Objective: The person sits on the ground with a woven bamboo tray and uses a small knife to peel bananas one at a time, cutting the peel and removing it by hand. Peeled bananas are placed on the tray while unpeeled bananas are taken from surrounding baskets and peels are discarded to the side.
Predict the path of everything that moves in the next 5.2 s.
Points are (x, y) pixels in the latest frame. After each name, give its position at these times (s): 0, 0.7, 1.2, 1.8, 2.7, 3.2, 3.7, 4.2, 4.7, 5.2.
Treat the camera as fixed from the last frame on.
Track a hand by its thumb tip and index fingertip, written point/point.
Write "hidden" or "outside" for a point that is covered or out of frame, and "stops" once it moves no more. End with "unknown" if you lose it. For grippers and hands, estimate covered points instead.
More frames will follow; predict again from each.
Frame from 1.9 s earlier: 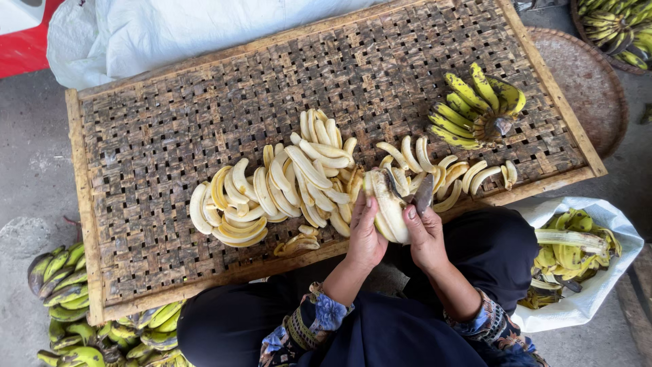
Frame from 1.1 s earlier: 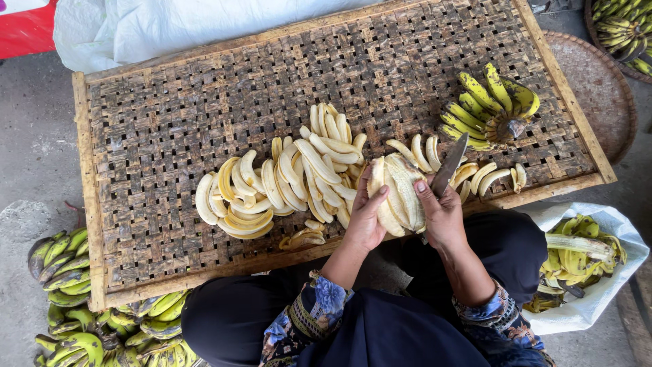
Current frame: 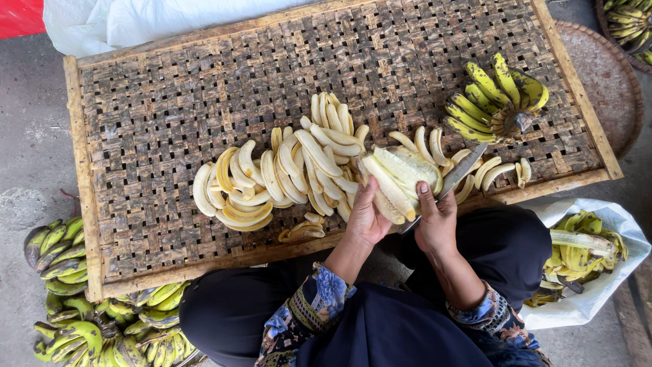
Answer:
small knife: (458, 173) (507, 143) (577, 170) outside (358, 253) (361, 249) (354, 224) (357, 188) (411, 122) (429, 151)
peeled banana: (381, 199) (387, 200) (378, 185) (379, 188) (331, 204) (340, 206) (364, 216) (380, 223) (320, 167) hidden
peeled banana: (391, 189) (401, 203) (394, 185) (393, 174) (393, 174) (393, 174) (393, 174) (393, 174) (393, 174) (407, 167)
wide banana peel: (410, 171) (437, 170) outside (600, 242) stops
left hand: (370, 178)/(383, 163) (401, 206)/(392, 160) (390, 177)/(372, 153) (372, 162)/(382, 153) (297, 184)/(300, 165) (309, 181)/(315, 167) (339, 184)/(347, 172) (369, 183)/(383, 173) (315, 151)/(303, 140) (331, 152)/(331, 144)
right hand: (423, 184)/(426, 168) (463, 165)/(460, 150) outside (620, 223)/outside (370, 269)/(366, 233) (374, 262)/(372, 234) (378, 240)/(379, 213) (385, 206)/(382, 183) (409, 147)/(427, 122) (415, 166)/(430, 145)

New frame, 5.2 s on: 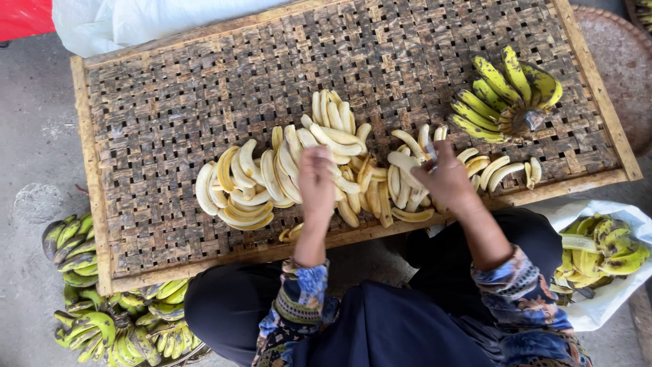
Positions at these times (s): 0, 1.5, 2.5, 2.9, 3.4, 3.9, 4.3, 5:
small knife: (430, 153) (354, 240) (338, 218) (337, 201) (358, 169) (469, 50) (528, 19) (489, 108)
peeled banana: (407, 168) (336, 201) (350, 211) (364, 221) (354, 203) (288, 136) (294, 147) hidden
banana: (517, 74) (517, 74) (517, 74) (517, 74) (517, 74) (522, 73) (526, 73) (416, 155)
left hand: (327, 155)/(328, 146) (302, 182)/(311, 172) (318, 181)/(331, 176) (341, 182)/(352, 183) (339, 170)/(354, 165) (292, 130)/(277, 117) (284, 141)/(274, 128) (393, 192)/(381, 158)
right hand: (415, 168)/(431, 147) (365, 251)/(361, 218) (362, 231)/(358, 207) (363, 214)/(358, 191) (384, 186)/(353, 166) (464, 63)/(487, 43) (532, 44)/(547, 29) (449, 141)/(455, 133)

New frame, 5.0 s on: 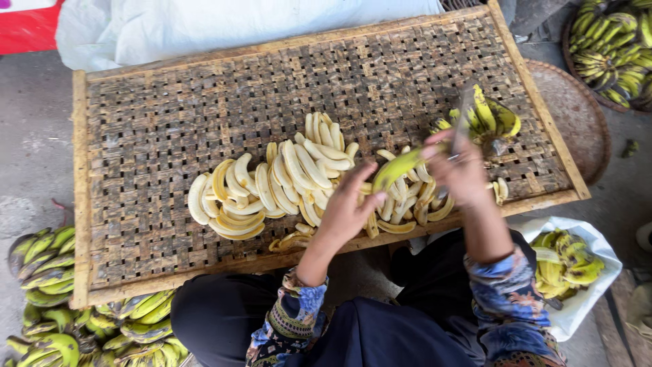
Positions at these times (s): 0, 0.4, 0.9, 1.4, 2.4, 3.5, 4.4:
small knife: (461, 122) (347, 178) (350, 174) (413, 157) (377, 176) (585, 246) (338, 239)
banana: (400, 166) (349, 179) (361, 181) (295, 174) (348, 199) (336, 197) (320, 203)
banana peel: hidden hidden hidden (377, 156) (370, 183) (585, 252) (534, 259)
left hand: (382, 192)/(371, 164) (351, 189)/(336, 165) (357, 193)/(349, 168) (291, 187)/(268, 165) (322, 189)/(337, 176) (319, 172)/(322, 159) (290, 181)/(299, 174)
right hand: (429, 150)/(433, 144) (363, 191)/(365, 160) (366, 189)/(373, 170) (423, 146)/(411, 161) (358, 192)/(367, 184) (573, 250)/(633, 263) (350, 251)/(348, 221)

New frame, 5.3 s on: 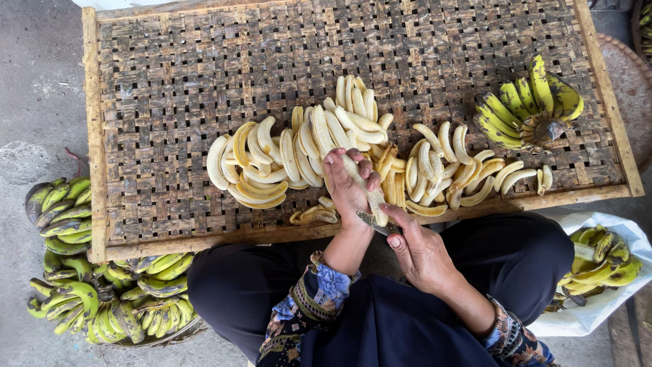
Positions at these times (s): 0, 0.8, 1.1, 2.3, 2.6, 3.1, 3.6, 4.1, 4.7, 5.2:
small knife: (374, 224) (374, 186) (377, 165) (638, 81) outside (464, 176) (401, 170) (424, 161) (435, 161) (443, 160)
banana: (364, 188) (390, 201) (389, 203) (330, 126) stops
banana: (541, 84) (541, 84) (541, 84) (603, 103) (592, 145) (435, 171) (394, 163) (384, 184) (376, 174) (391, 183)
banana peel: hidden hidden hidden hidden hidden hidden hidden (411, 172) (453, 165) (438, 162)
left hand: (330, 157)/(342, 155) (369, 161)/(384, 165) (383, 155)/(393, 155) (308, 125)/(303, 115) (347, 135)/(348, 122) (437, 188)/(426, 148) (398, 174)/(383, 148) (395, 180)/(383, 165) (361, 160)/(387, 146) (385, 172)/(387, 152)
right hand: (389, 236)/(388, 205) (401, 203)/(402, 175) (405, 185)/(399, 160) (609, 87)/(646, 82) (624, 153)/(631, 162) (435, 186)/(449, 158) (416, 186)/(419, 149) (444, 164)/(421, 168) (412, 186)/(437, 156) (417, 178)/(424, 162)

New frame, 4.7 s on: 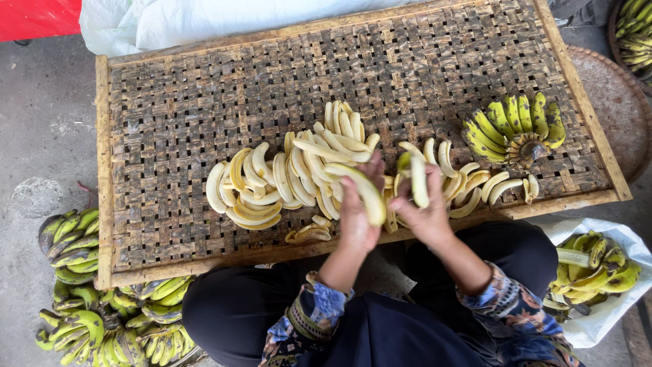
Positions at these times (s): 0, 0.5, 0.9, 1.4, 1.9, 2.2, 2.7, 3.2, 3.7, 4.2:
small knife: (410, 175) (419, 174) (428, 185) (499, 195) (583, 207) (641, 216) (355, 243) (353, 233) (354, 209) (355, 189)
banana: (362, 191) (378, 198) (395, 199) (365, 190) (367, 200) (362, 205) (334, 205) (347, 208) (369, 223) (372, 220)
banana peel: (416, 177) (408, 176) (416, 187) outside (624, 258) (618, 258) (607, 260) stops
left hand: (341, 178)/(367, 164) (367, 188)/(369, 170) (402, 204)/(383, 158) (356, 170)/(361, 152) (351, 169)/(361, 166) (338, 173)/(349, 170) (301, 184)/(308, 172) (317, 181)/(327, 172) (349, 180)/(365, 182) (363, 184)/(374, 179)
right hand: (388, 199)/(410, 171) (396, 192)/(402, 176) (408, 193)/(417, 187) outside (601, 261)/(650, 259) (635, 242)/(644, 223) (368, 257)/(363, 226) (371, 247)/(369, 217) (381, 225)/(378, 200) (383, 208)/(378, 186)

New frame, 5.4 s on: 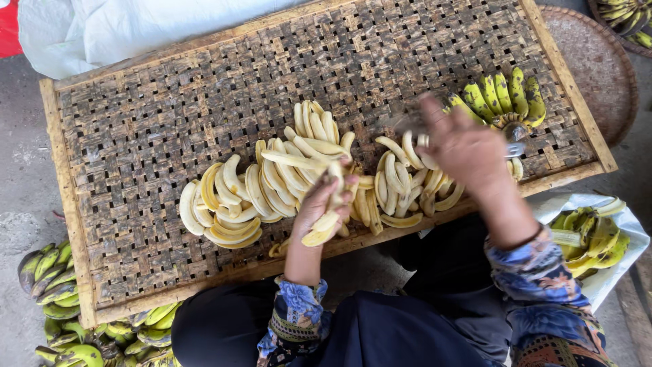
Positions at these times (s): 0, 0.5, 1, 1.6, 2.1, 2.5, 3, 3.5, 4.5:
small knife: (410, 120) (475, 71) (560, 98) (599, 45) (335, 183) (329, 195) (348, 176) (396, 149) (372, 176)
banana: (330, 204) (234, 171) (242, 174) (242, 209) stops
banana: (536, 102) (536, 102) (540, 98) (563, 48) (331, 186) (342, 183) (348, 187) (279, 195) (348, 205)
banana peel: hidden hidden hidden hidden hidden hidden hidden (422, 121) (372, 181)
bunch of green bananas: (499, 102) (492, 113) (492, 111) (485, 119) stops
left hand: (336, 177)/(348, 160) (254, 169)/(218, 158) (259, 169)/(243, 158) (298, 170)/(289, 153) (335, 185)/(331, 162) (344, 194)/(326, 172) (349, 195)/(337, 178) (245, 198)/(244, 167) (333, 193)/(339, 169)
right hand: (422, 152)/(436, 101) (459, 85)/(484, 73) (526, 101)/(542, 123) (558, 59)/(573, 55) (349, 201)/(345, 170) (349, 206)/(345, 167) (357, 181)/(356, 178) (393, 148)/(396, 146) (355, 193)/(361, 181)

